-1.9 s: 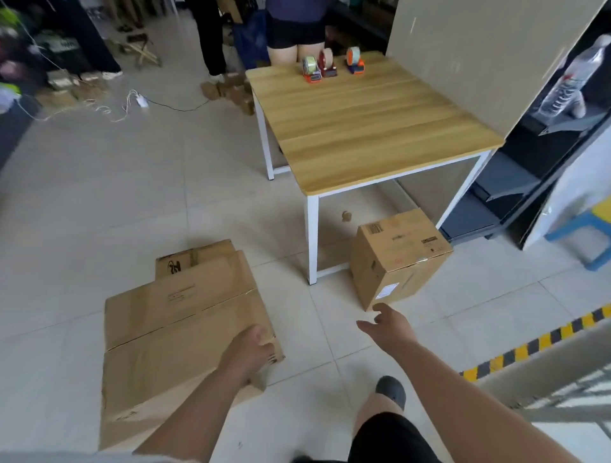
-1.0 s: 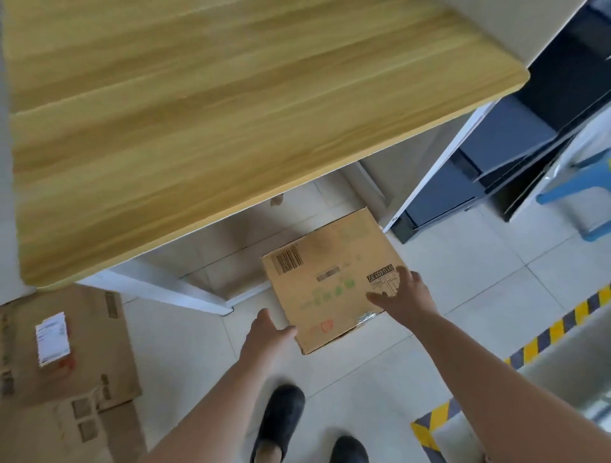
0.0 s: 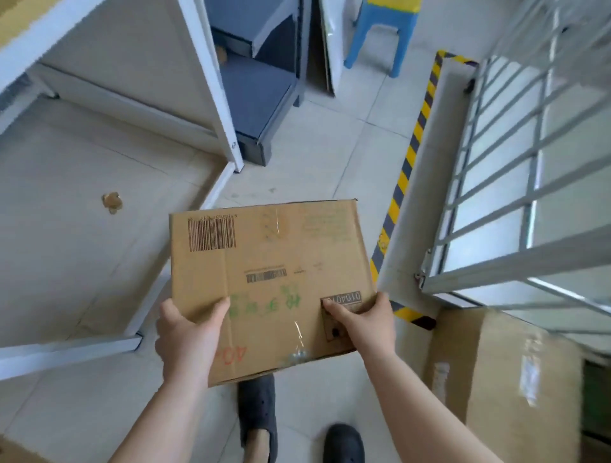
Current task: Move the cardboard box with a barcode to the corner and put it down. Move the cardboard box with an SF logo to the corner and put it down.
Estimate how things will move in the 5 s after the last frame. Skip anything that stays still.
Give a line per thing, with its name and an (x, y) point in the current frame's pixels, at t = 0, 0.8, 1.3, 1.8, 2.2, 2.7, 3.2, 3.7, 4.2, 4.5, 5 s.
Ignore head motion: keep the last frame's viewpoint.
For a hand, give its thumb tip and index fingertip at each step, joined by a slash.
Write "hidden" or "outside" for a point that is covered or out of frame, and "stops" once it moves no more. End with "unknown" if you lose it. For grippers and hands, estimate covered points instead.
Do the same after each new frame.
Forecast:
cardboard box with barcode: (272, 286) (434, 423) outside (548, 394) (541, 391) (529, 375) stops
left hand: (223, 295)/(185, 302) outside outside outside outside unknown
right hand: (320, 300)/(356, 301) outside outside outside outside unknown

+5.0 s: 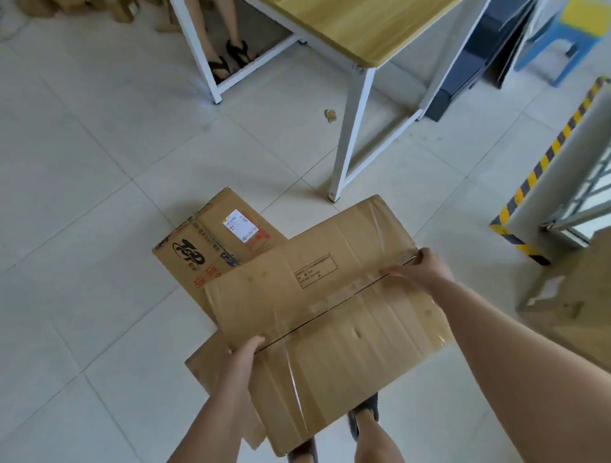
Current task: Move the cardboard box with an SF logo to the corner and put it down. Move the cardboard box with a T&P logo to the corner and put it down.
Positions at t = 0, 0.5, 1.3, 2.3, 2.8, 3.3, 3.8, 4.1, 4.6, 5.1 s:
cardboard box with SF logo: (327, 320) (441, 357) (575, 453) (588, 424) (528, 375) stops
cardboard box with T&P logo: (218, 243) (218, 243) (218, 243) (218, 243) (218, 243) (218, 243) (218, 243) (218, 243) (218, 243) (240, 257)
left hand: (271, 330)/(248, 341) (412, 320)/(380, 297) (584, 411)/(551, 391) (559, 400)/(545, 384) (502, 346)/(485, 326) (222, 417)/(210, 394) outside outside (77, 270)/(86, 263) (169, 249)/(168, 236)
right hand: (384, 269)/(411, 260) (592, 403)/outside outside (574, 422)/outside (554, 353)/(586, 339) (325, 372)/(348, 307) (148, 417)/(209, 366) (102, 358)/(170, 331) (124, 301)/(159, 305) (213, 297)/(226, 314)

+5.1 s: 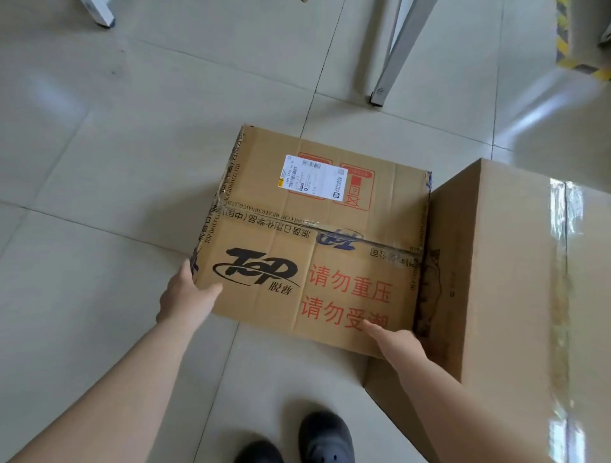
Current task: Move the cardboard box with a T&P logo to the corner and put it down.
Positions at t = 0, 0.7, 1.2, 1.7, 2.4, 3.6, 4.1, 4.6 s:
cardboard box with T&P logo: (313, 239) (267, 260) (218, 254) hidden hidden hidden outside outside
left hand: (219, 282)/(195, 261) (181, 239)/(161, 248) (16, 197)/outside unknown
right hand: (361, 318)/(388, 333) (340, 246)/(370, 243) (367, 235)/(392, 254) unknown

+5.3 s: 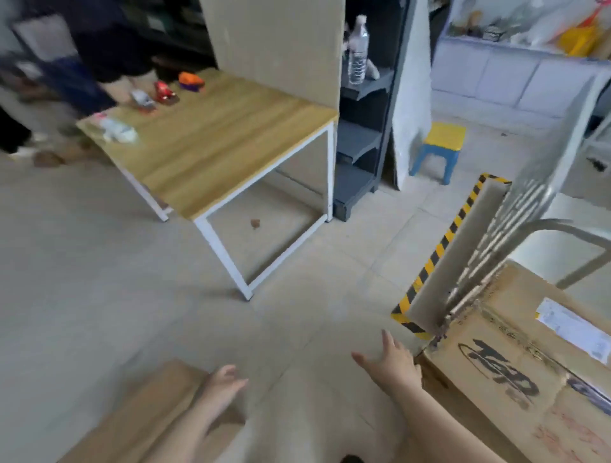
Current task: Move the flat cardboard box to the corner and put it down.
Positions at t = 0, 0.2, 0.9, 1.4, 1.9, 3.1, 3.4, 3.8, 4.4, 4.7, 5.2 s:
flat plain taped cardboard box: (153, 420) (153, 420) (153, 420) (137, 461) (107, 432) (329, 157) (384, 85) outside outside outside outside
left hand: (248, 388)/(237, 380) (149, 453)/(138, 449) outside outside outside (265, 98)/(234, 101) (339, 20)/(311, 32) outside outside outside outside
right hand: (353, 347)/(385, 326) (253, 373)/(285, 336) outside/(157, 431) (164, 413)/(193, 386) (151, 370)/(188, 349) (417, 135)/(464, 169) (474, 76)/(517, 115) outside outside outside outside

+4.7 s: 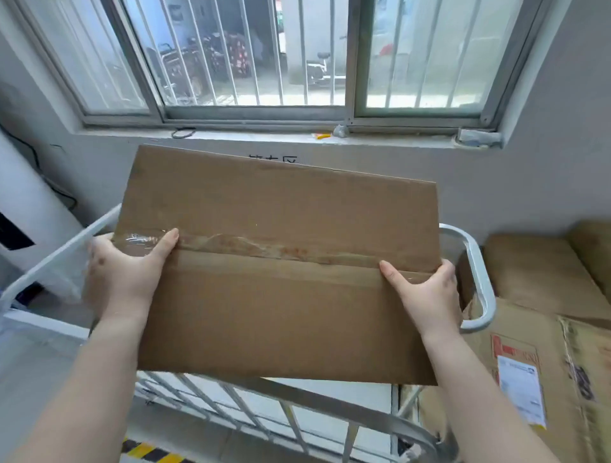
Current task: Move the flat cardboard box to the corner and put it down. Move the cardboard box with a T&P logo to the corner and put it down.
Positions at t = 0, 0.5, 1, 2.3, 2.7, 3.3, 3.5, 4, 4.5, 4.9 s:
cardboard box with T&P logo: (544, 377) (544, 377) (544, 377) (544, 377) (544, 377) (548, 420) (546, 425) outside outside (389, 224)
flat plain taped cardboard box: (282, 267) (301, 298) (314, 340) (330, 376) stops
left hand: (172, 227)/(121, 240) (247, 274)/(220, 274) (271, 327)/(258, 323) (405, 292)/(412, 281) (596, 403)/(581, 376) (519, 397)/(482, 389) (526, 389)/(481, 378) outside/(580, 345) outside/(562, 219) (318, 211)/(285, 189)
right hand: (384, 258)/(436, 254) (360, 298)/(403, 302) (352, 346)/(392, 361) (423, 290)/(445, 289) outside outside outside outside outside (495, 252)/(548, 267)

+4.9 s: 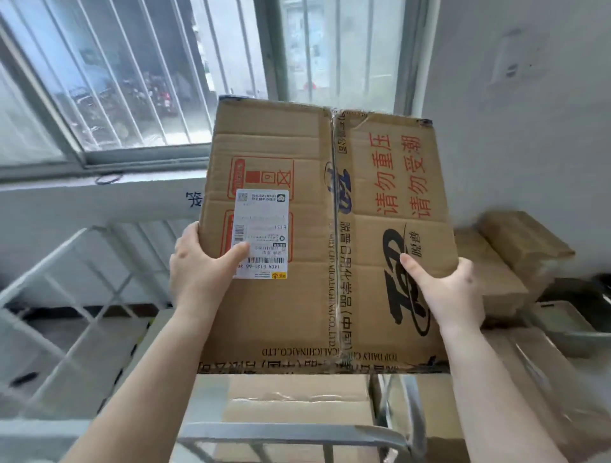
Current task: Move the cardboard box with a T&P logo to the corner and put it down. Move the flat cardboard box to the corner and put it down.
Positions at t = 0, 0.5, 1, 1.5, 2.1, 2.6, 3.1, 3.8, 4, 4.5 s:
cardboard box with T&P logo: (327, 241) (224, 265) (186, 323) (187, 388) (190, 421) (217, 365) stops
left hand: (248, 240)/(215, 223) (116, 266)/(86, 261) (95, 303)/(75, 301) (123, 356)/(115, 351) (160, 402)/(162, 398) (212, 326)/(217, 323) (399, 390)/(405, 380) (492, 365)/(477, 355) (479, 355)/(461, 347) (441, 380)/(415, 374)
right hand: (404, 251)/(449, 256) (246, 258)/(290, 258) (185, 308)/(226, 305) (182, 368)/(219, 370) (185, 395)/(205, 390) (227, 315)/(246, 309) (450, 430)/(476, 427) (562, 401)/(585, 408) (556, 383)/(575, 387) (534, 377)/(550, 374)

